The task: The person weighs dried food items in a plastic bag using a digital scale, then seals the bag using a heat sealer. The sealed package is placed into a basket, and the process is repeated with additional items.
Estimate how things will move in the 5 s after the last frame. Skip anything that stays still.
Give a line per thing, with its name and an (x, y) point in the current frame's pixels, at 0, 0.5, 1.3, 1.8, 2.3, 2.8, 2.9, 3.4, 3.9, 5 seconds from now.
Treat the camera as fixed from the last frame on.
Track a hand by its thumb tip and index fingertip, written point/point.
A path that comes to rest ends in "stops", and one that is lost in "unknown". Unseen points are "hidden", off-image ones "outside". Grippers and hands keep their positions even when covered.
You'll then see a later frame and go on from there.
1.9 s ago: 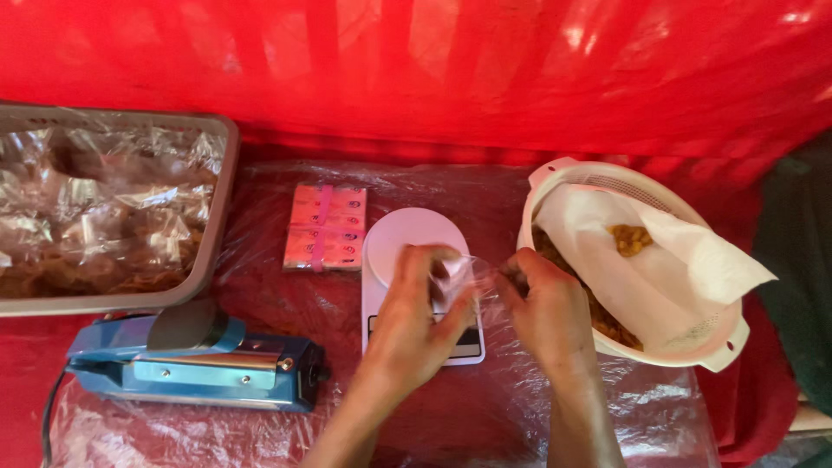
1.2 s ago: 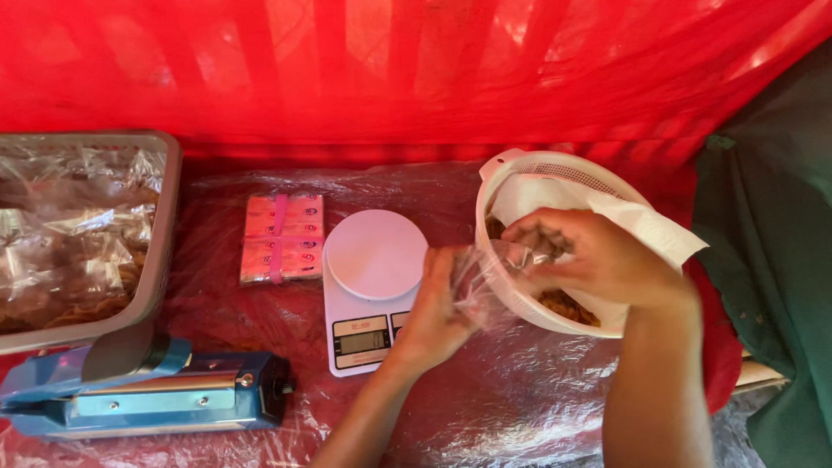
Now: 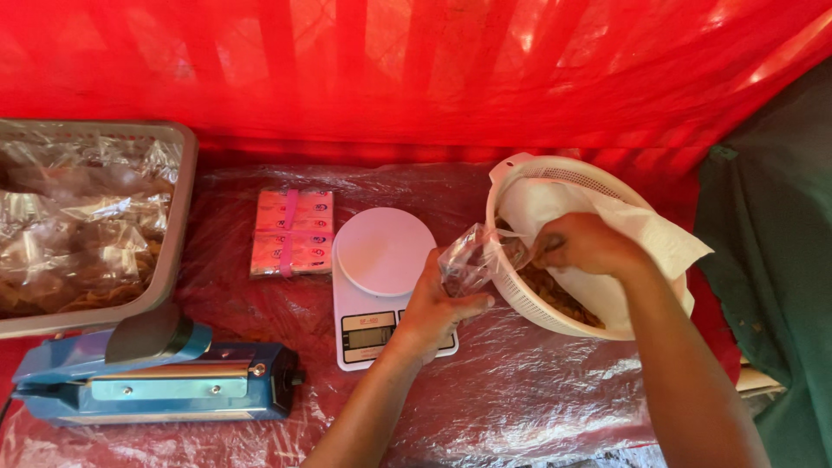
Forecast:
small clear plastic bag: (478, 257) (493, 269) (499, 265) (485, 265) (495, 238) (495, 241) (494, 246) (494, 248) (499, 252) (505, 263)
white paper towel: (611, 231) (611, 231) (611, 231) (611, 231) (611, 231) (611, 231) (599, 242) (616, 226) (621, 221) (616, 214)
pinch of dried banana chips: hidden (568, 249) (490, 275) (476, 293) hidden hidden hidden hidden hidden hidden
left hand: (489, 303)/(469, 254) (502, 310)/(481, 263) (461, 289)/(475, 259) (445, 251)/(465, 255) (460, 264)/(475, 260) (457, 267)/(471, 267) (456, 266)/(471, 270) (458, 267)/(470, 272) (460, 271)/(471, 274) (462, 281)/(474, 287)
right hand: (542, 265)/(537, 255) (568, 270)/(557, 246) (545, 244)/(515, 219) (535, 252)/(500, 239) (543, 247)/(528, 235) (555, 259)/(551, 253) (566, 252)/(562, 244) (589, 248)/(587, 235) (599, 249)/(604, 250) (590, 272)/(593, 268)

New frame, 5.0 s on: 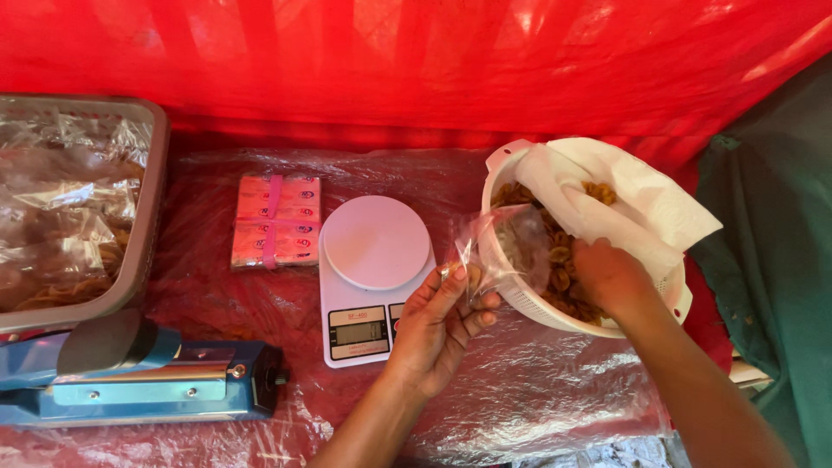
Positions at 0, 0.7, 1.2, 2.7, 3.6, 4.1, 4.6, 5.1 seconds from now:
small clear plastic bag: (501, 252) (484, 246) (478, 244) (504, 265) (502, 268) (497, 268) (513, 269) (505, 279)
pinch of dried banana chips: hidden (583, 237) (546, 244) (478, 281) (474, 285) (469, 285) hidden hidden
pinch of dried banana chips: hidden hidden hidden hidden hidden hidden (585, 232) (505, 284)
left hand: (456, 270)/(468, 276) (454, 270)/(463, 272) (467, 274)/(469, 262) (481, 294)/(480, 260) (434, 264)/(484, 254) (426, 264)/(476, 258) (436, 267)/(479, 276) (435, 263)/(497, 261)
right hand: (582, 261)/(585, 256) (597, 243)/(588, 235) (560, 257)/(560, 238) (556, 277)/(546, 265) (552, 295)/(550, 284) (560, 294)/(562, 284) (580, 247)/(572, 219) (540, 280)/(519, 255)

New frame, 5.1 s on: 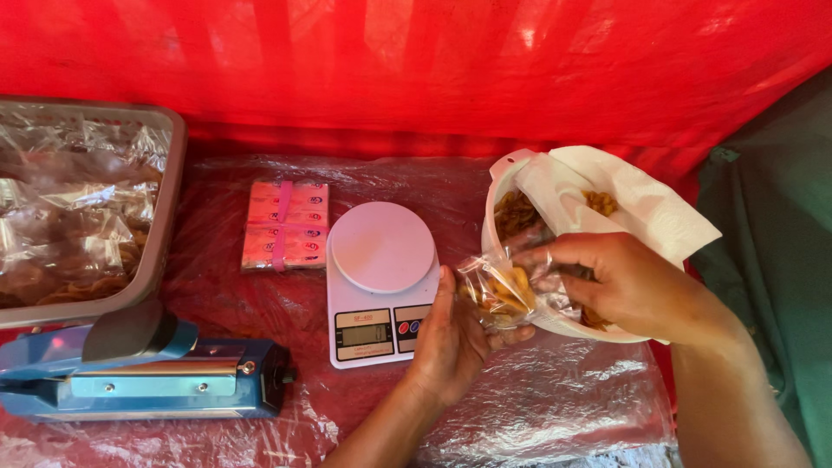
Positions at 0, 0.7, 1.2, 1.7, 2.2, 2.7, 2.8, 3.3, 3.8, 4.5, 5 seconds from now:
small clear plastic bag: (510, 282) (506, 270) (505, 281) (505, 277) (497, 276) (488, 278) (490, 279) (498, 284) (505, 284) (499, 275) (493, 269)
pinch of dried banana chips: (510, 286) (484, 274) (479, 282) hidden hidden hidden hidden hidden hidden hidden hidden
pinch of dried banana chips: hidden hidden hidden hidden (604, 233) (479, 265) hidden hidden hidden hidden hidden
pinch of dried banana chips: hidden hidden hidden hidden hidden hidden hidden hidden hidden (530, 276) (497, 278)
left hand: (441, 265)/(501, 264) (473, 294)/(494, 270) (477, 293)/(484, 271) (460, 282)/(479, 267) (452, 276)/(473, 271) (466, 290)/(479, 267) (476, 299)/(481, 272) (474, 295)/(475, 268) (480, 297)/(482, 266) (483, 293)/(482, 261) (489, 309)/(469, 251)
right hand: (543, 282)/(523, 258) (550, 252)/(528, 228) (567, 298)/(570, 286) (576, 288)/(582, 277) (616, 239)/(609, 222) (525, 273)/(499, 238) (526, 266)/(506, 237) (607, 240)/(604, 232) (575, 309)/(579, 306) (542, 274)/(541, 262) (548, 320)/(532, 281)

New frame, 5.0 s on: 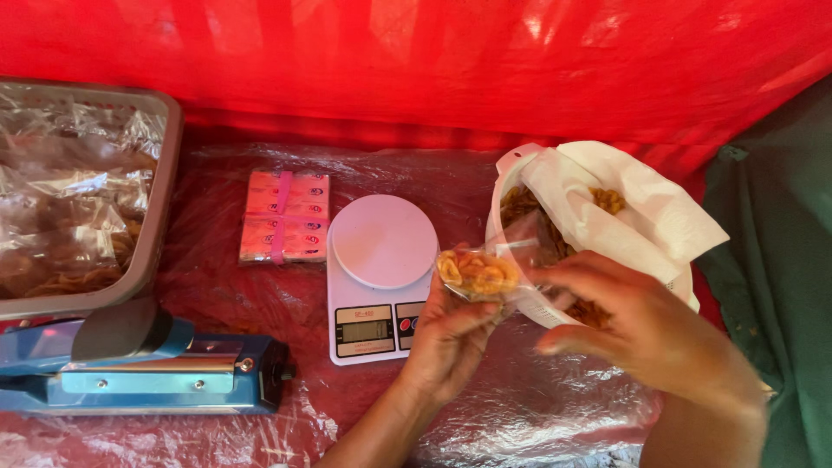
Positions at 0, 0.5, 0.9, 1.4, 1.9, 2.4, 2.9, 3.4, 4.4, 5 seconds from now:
small clear plastic bag: (494, 266) (493, 274) (499, 283) (482, 296) (489, 291) (466, 296) (421, 250) (383, 232) stops
pinch of dried banana chips: (498, 276) (497, 258) (500, 269) hidden hidden hidden hidden hidden hidden hidden
pinch of dried banana chips: hidden hidden hidden (560, 271) (533, 269) (469, 308) hidden hidden hidden hidden
left hand: (490, 308)/(470, 248) (471, 288)/(474, 250) (443, 278)/(478, 273) (412, 268)/(467, 278) (409, 271)/(469, 274) (397, 273)/(460, 265) (333, 320)/(327, 289) (326, 331)/(305, 299) (342, 332)/(327, 303) (406, 251)/(383, 222)
right hand: (550, 320)/(534, 279) (557, 286)/(552, 257) (552, 307)/(552, 297) (564, 283)/(567, 274) (539, 284)/(544, 279) (506, 318)/(506, 303) (446, 242)/(448, 226) (409, 270)/(402, 248) (559, 262)/(571, 235) (584, 309)/(585, 297)

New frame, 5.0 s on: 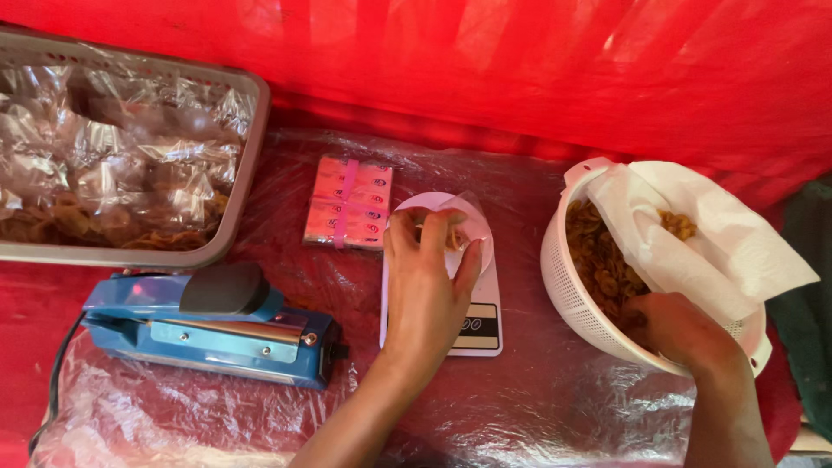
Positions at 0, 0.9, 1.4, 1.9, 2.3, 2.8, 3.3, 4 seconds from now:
left hand: (473, 247)/(456, 216) (442, 232)/(433, 217) (449, 251)/(435, 229) (456, 253)/(439, 226) (462, 249)/(443, 226) stops
right hand: (633, 334)/(634, 321) (454, 230)/(452, 213) (635, 292)/(652, 267) (615, 325)/(624, 304) (608, 324)/(616, 307) (607, 324)/(616, 308) (608, 317)/(616, 304) (612, 310)/(614, 298)

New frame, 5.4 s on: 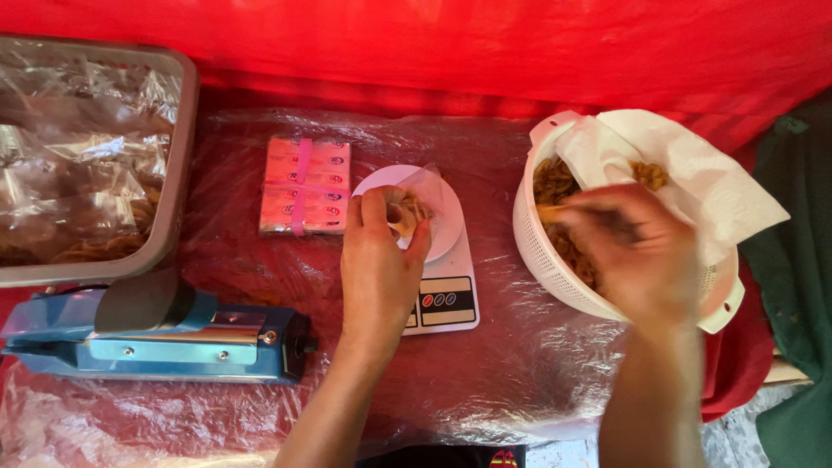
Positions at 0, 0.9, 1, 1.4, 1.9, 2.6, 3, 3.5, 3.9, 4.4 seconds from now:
small clear plastic bag: (413, 204) (413, 204) (413, 204) (413, 204) (413, 204) (437, 257) (460, 271) (473, 293) (471, 289) (455, 312)
left hand: (418, 224)/(397, 200) (408, 220)/(391, 197) (409, 220)/(392, 198) (409, 220)/(390, 200) (380, 266)/(434, 218) (408, 249)/(396, 244) (435, 273)/(409, 242) (474, 318)/(474, 284) (469, 316)/(462, 271) (451, 304)/(455, 287)
right hand: (566, 216)/(573, 201) (549, 231)/(564, 216) (543, 235)/(559, 217) (529, 242)/(536, 227) (490, 267)/(488, 235) (497, 242)/(498, 228) (507, 280)/(509, 263) (545, 282)/(560, 234) (473, 325)/(485, 274) (497, 296)/(495, 272)

